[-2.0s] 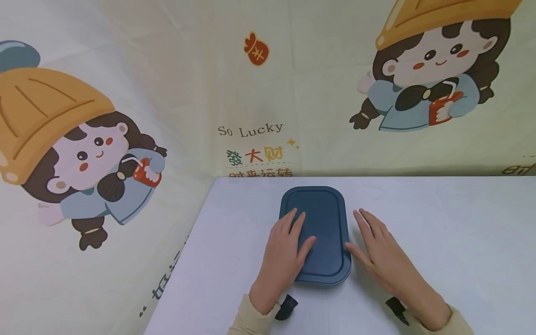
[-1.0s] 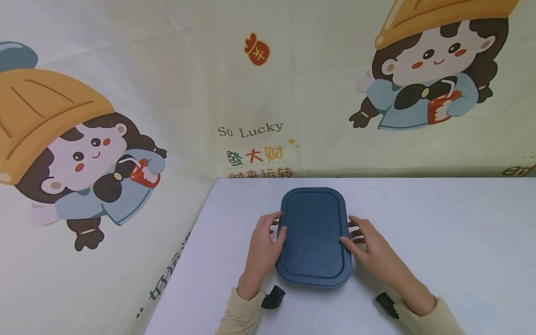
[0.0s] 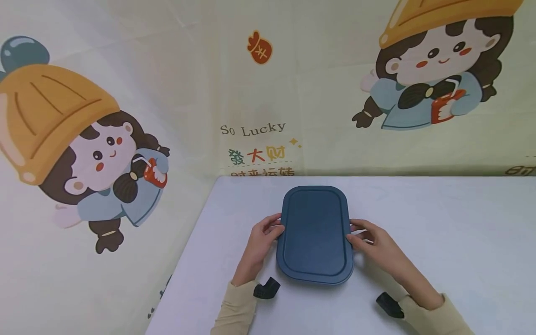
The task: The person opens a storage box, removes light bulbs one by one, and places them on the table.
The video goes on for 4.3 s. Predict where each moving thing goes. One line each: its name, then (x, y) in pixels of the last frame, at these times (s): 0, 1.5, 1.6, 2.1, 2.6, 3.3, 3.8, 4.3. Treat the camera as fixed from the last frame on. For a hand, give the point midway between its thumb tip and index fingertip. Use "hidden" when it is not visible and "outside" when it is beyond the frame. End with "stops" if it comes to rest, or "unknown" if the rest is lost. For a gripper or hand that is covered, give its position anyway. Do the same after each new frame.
dark blue box lid: (315, 234) (315, 235) (316, 235) (316, 234) (316, 232) (309, 232) (300, 232) (289, 233)
left hand: (282, 222) (282, 224) (282, 224) (282, 223) (282, 223) (275, 222) (267, 223) (256, 225)
right hand: (349, 229) (352, 232) (352, 232) (353, 231) (353, 227) (346, 226) (336, 227) (324, 229)

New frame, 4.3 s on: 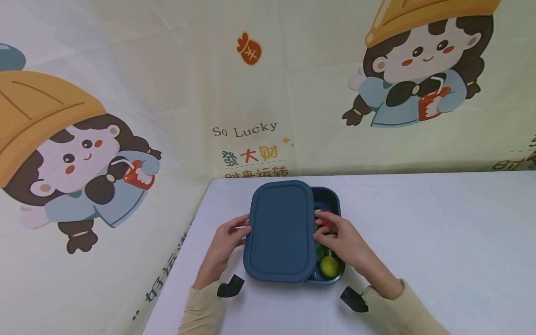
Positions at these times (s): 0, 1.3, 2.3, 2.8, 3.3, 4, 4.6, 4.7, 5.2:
dark blue box lid: (281, 231) (255, 231) (240, 232) (234, 231) (230, 231) (226, 239) (229, 243) stops
left hand: (249, 224) (226, 224) (211, 225) (208, 226) (205, 227) (201, 234) (200, 237) (199, 237) (202, 233)
right hand: (314, 226) (285, 228) (269, 231) (260, 230) (254, 230) (248, 243) (246, 238) (245, 238) (247, 234)

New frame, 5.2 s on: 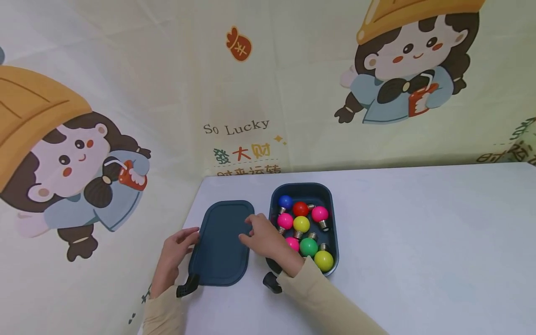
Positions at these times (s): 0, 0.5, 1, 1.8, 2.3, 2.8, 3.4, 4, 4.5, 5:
left hand: (194, 232) (208, 225) (227, 223) (256, 228) (268, 229) stops
right hand: (240, 233) (254, 227) (269, 226) (295, 229) (303, 226) (306, 221) (309, 213) (309, 211) (310, 215) (312, 221)

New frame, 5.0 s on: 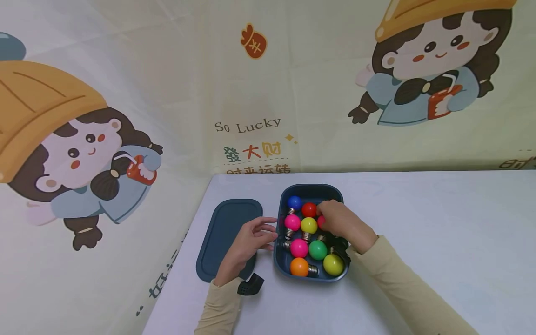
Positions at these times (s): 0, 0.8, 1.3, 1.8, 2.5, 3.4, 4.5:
pink light bulb: (323, 221) (321, 214) (326, 209) (341, 203) (359, 207) (370, 215) (371, 214)
right hand: (321, 223) (316, 218) (320, 212) (336, 206) (355, 208) (366, 216) (355, 206)

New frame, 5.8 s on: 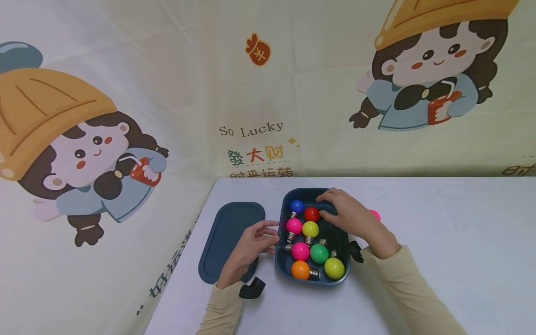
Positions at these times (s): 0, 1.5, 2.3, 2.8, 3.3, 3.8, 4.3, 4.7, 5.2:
red light bulb: (312, 214) (308, 212) (309, 210) (311, 205) (317, 199) (330, 197) (346, 198) (360, 199) (373, 203)
right hand: (320, 210) (306, 215) (306, 213) (309, 207) (315, 203) (329, 201) (346, 202) (361, 202) (373, 206)

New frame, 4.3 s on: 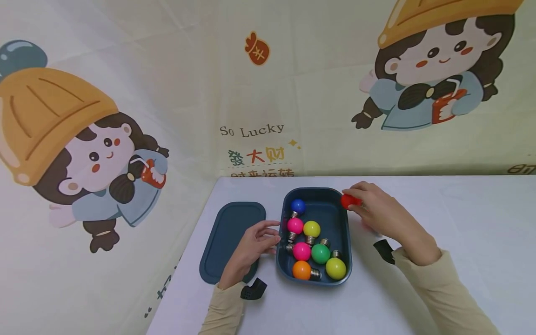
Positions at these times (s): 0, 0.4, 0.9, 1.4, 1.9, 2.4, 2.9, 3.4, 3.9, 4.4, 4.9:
red light bulb: (350, 202) (365, 202) (378, 206) (389, 209) (392, 215) (392, 217) stops
right hand: (350, 204) (365, 204) (378, 208) (388, 211) (392, 216) (391, 218) (385, 212) (368, 214) (351, 212) (333, 215) (322, 226)

